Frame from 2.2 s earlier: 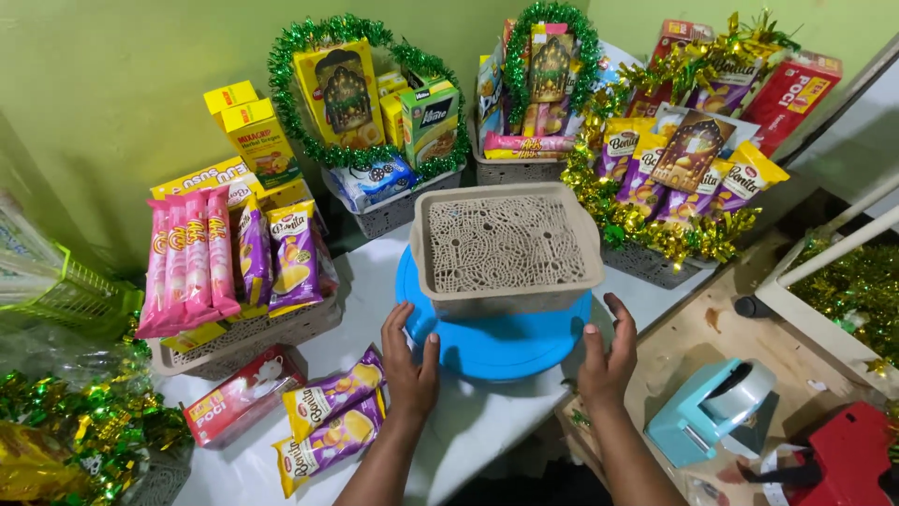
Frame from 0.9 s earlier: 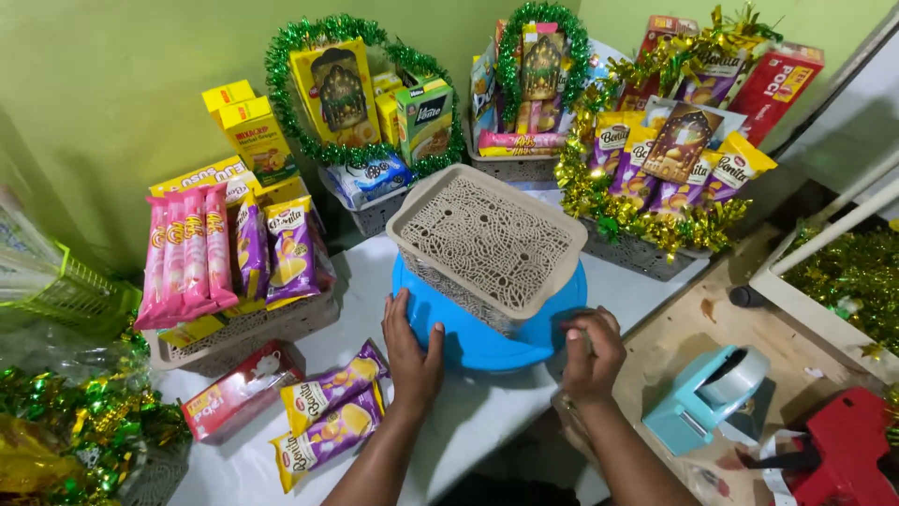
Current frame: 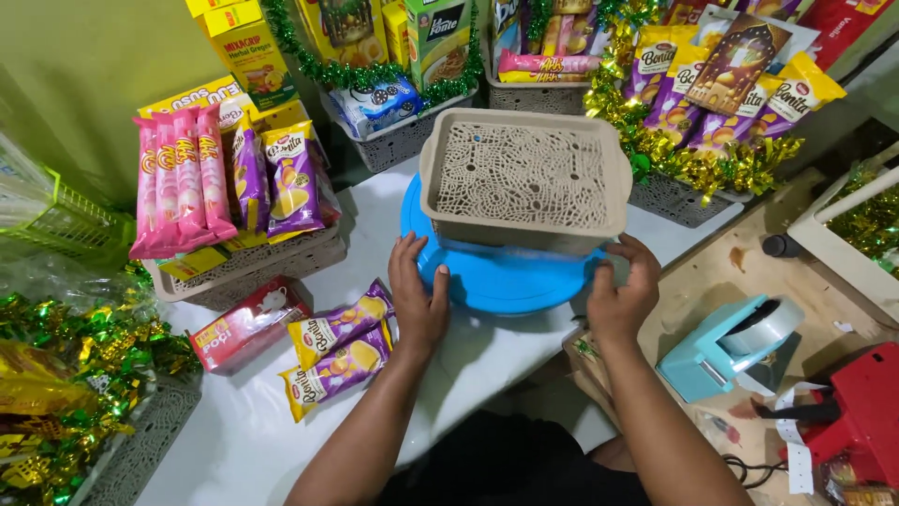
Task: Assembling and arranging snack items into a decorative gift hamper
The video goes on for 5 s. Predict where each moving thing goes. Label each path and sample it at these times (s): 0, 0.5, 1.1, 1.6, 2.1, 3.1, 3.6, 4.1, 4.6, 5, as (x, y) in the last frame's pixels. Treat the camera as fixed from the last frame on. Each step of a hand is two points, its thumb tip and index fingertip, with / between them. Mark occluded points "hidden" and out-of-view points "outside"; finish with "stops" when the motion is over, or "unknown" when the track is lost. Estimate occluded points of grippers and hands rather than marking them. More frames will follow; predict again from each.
left hand: (440, 266)/(426, 238) (443, 267)/(427, 239) (438, 268)/(418, 238) (433, 267)/(401, 235) (435, 270)/(409, 239) stops
right hand: (608, 263)/(612, 245) (614, 268)/(604, 262) (604, 262)/(616, 232) (609, 270)/(596, 254) (611, 266)/(621, 236) (610, 271)/(599, 260) (594, 273)/(590, 255) (601, 271)/(596, 249) (593, 276)/(585, 255) (602, 269)/(613, 243)

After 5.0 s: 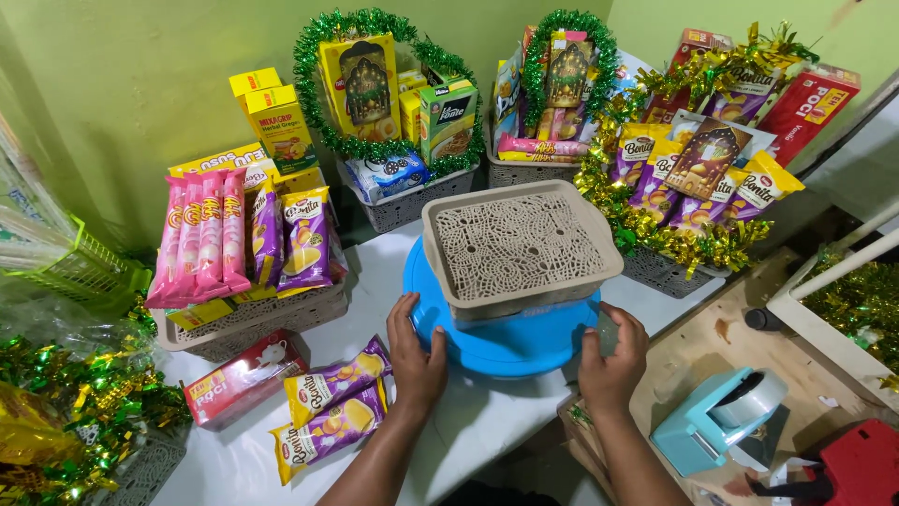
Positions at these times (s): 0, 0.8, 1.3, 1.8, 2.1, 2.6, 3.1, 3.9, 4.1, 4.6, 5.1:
yellow and green Mixagrip box: (201, 312) (201, 312) (201, 312) (175, 297) (160, 318) (359, 330) (521, 277) (470, 168) stops
left hand: (436, 328)/(416, 296) (436, 329)/(428, 298) (275, 343)/(232, 328) (213, 297)/(150, 311) (173, 330)/(114, 344) (369, 402)/(292, 358) (486, 401)/(442, 342) (491, 428)/(499, 360) (492, 431)/(500, 361) stops
right hand: (594, 332)/(603, 308) (575, 332)/(588, 300) (589, 352)/(601, 322) (609, 384)/(617, 351) (614, 383)/(616, 353) (543, 384)/(522, 326) (540, 312)/(563, 249) (484, 187)/(485, 139) (483, 186)/(482, 142) (479, 226)/(471, 207) (459, 243)/(456, 212)

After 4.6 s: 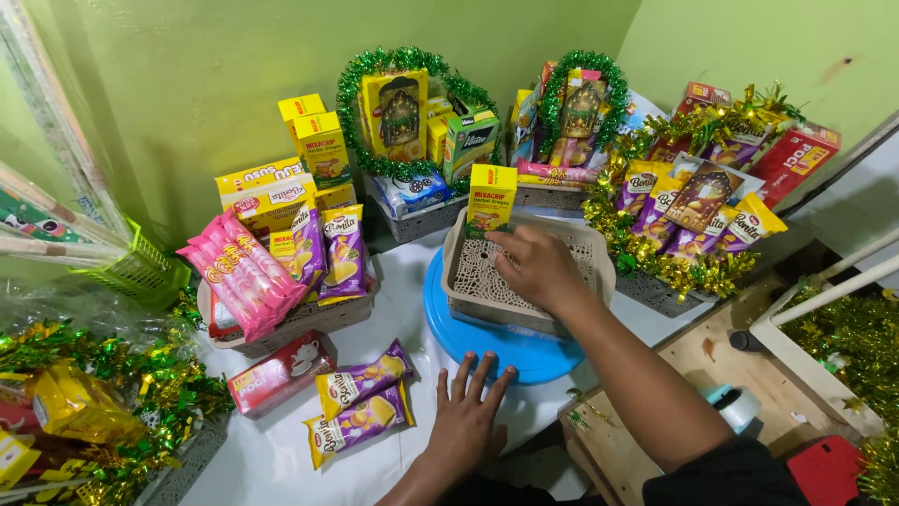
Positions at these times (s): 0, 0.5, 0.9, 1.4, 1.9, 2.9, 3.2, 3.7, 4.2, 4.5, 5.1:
left hand: (502, 433)/(511, 370) (504, 434)/(512, 371) (502, 433)/(511, 370) (501, 433)/(511, 372) (503, 431)/(511, 372) (442, 380)/(435, 331) (440, 383)/(436, 336) (444, 380)/(444, 336) (445, 385)/(440, 339) (449, 386)/(442, 339) (449, 392)/(442, 343)
right hand: (498, 253)/(491, 235) (479, 268)/(476, 237) (479, 269)/(474, 238) (478, 271)/(475, 239) (477, 273)/(476, 242) (623, 358)/(612, 336) (607, 355)/(599, 334) (536, 410)/(537, 377) (548, 405)/(544, 377) (558, 399)/(556, 375) (562, 386)/(579, 342)

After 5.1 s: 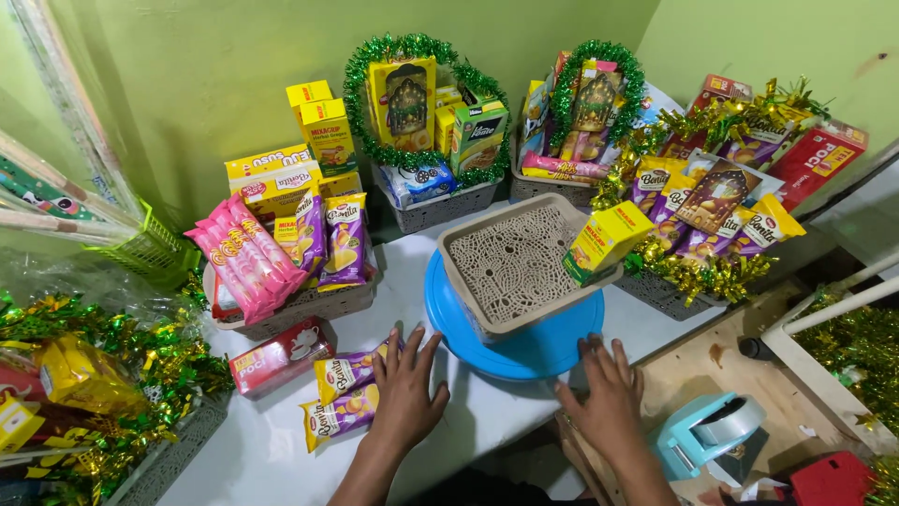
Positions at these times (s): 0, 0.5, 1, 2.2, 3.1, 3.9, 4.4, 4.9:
bunch of pink snack sticks: (247, 257) (247, 257) (247, 257) (247, 257) (247, 257) (247, 257) (245, 258) (228, 276)
left hand: (442, 385)/(439, 335) (448, 384)/(444, 333) (448, 384)/(446, 336) (447, 388)/(450, 338) (440, 389)/(438, 338) (426, 395)/(418, 348) (240, 311)/(225, 290) (223, 294)/(196, 279)
right hand: (558, 386)/(579, 342) (503, 428)/(504, 389) (556, 393)/(560, 358) (554, 400)/(562, 366) (559, 391)/(564, 356) (560, 391)/(567, 351) (567, 396)/(574, 356) (566, 396)/(574, 358)

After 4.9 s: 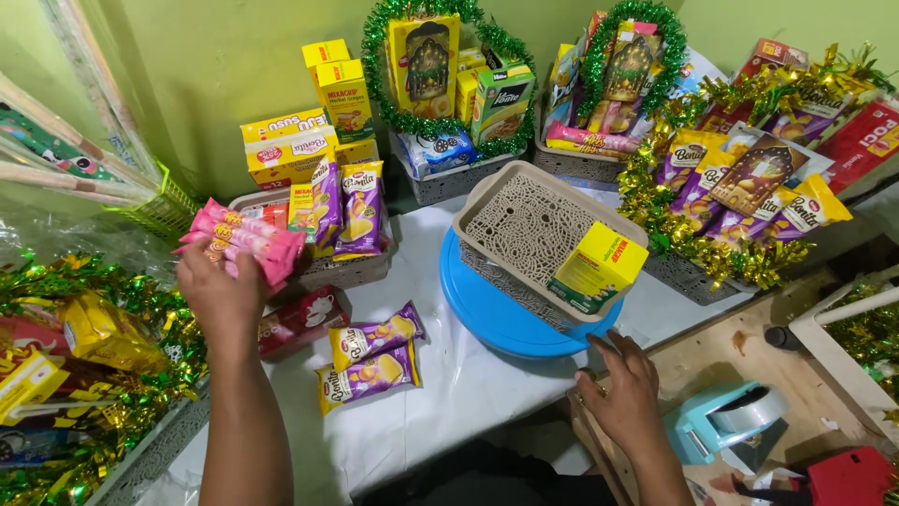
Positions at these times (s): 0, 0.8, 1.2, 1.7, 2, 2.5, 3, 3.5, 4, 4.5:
beige lace-pattern basket: (544, 245) (544, 245) (544, 245) (544, 245) (549, 243) (548, 236) (570, 236) (547, 248) stops
blue round turntable: (530, 284) (530, 284) (530, 284) (530, 284) (532, 284) (534, 276) (549, 274) (534, 283) stops
yellow and green Mixagrip box: (598, 267) (598, 267) (598, 267) (598, 267) (598, 267) (598, 267) (598, 267) (598, 267) (598, 267) (511, 162)
bunch of pink snack sticks: (246, 242) (360, 358) (371, 376) stops
orange-red biscuit packet: (267, 218) (267, 218) (277, 232) (276, 240) (243, 228) (432, 307) (640, 360) (689, 252) (610, 186) (580, 176)
left hand: (241, 260)/(215, 245) (303, 388)/(324, 348) (278, 271)/(259, 236) (287, 247)/(247, 260) (252, 251)/(197, 239) (427, 307)/(416, 273) (557, 440)/(583, 381) (482, 354)/(484, 319) (491, 319)/(498, 288) (500, 172)/(518, 133)
right hand: (582, 377)/(592, 339) (581, 379)/(591, 338) (576, 379)/(590, 337) (573, 378)/(591, 336) (591, 366)/(618, 323) (584, 356)/(602, 326) (610, 384)/(625, 357) (665, 274)/(691, 255) (596, 211)/(615, 184) (573, 200)/(587, 165)

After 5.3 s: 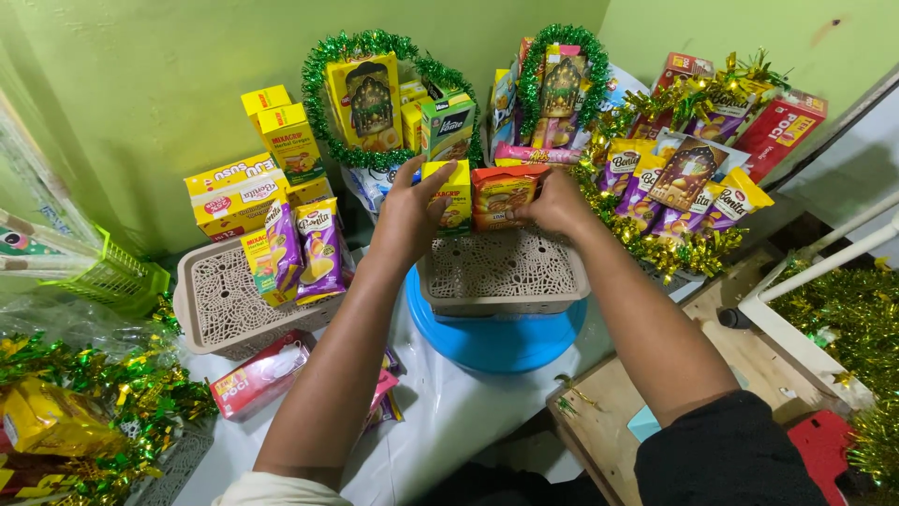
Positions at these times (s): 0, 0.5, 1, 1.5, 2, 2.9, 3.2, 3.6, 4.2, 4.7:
yellow and green Mixagrip box: (448, 195) (450, 198) (456, 200) (456, 207) (463, 263) (548, 291) (547, 288) stops
orange-red biscuit packet: (507, 197) (507, 198) (508, 198) (502, 197) (477, 191) (480, 235) (478, 233) (487, 243) stops
left hand: (443, 202)/(453, 165) (447, 202)/(457, 169) (446, 199)/(478, 170) (460, 204)/(467, 179) (463, 234)/(470, 217) (529, 323)/(533, 254) (545, 318)/(535, 251) (554, 325)/(544, 256) (546, 319)/(540, 257) (541, 319)/(539, 255)
right hand: (514, 222)/(520, 189) (507, 214)/(516, 194) (503, 216)/(514, 195) (467, 328)/(482, 303) (575, 304)/(554, 286) (550, 305)/(565, 272) (551, 304)/(565, 272) (640, 327)/(661, 297) (690, 429)/(689, 430) (684, 432)/(687, 432)

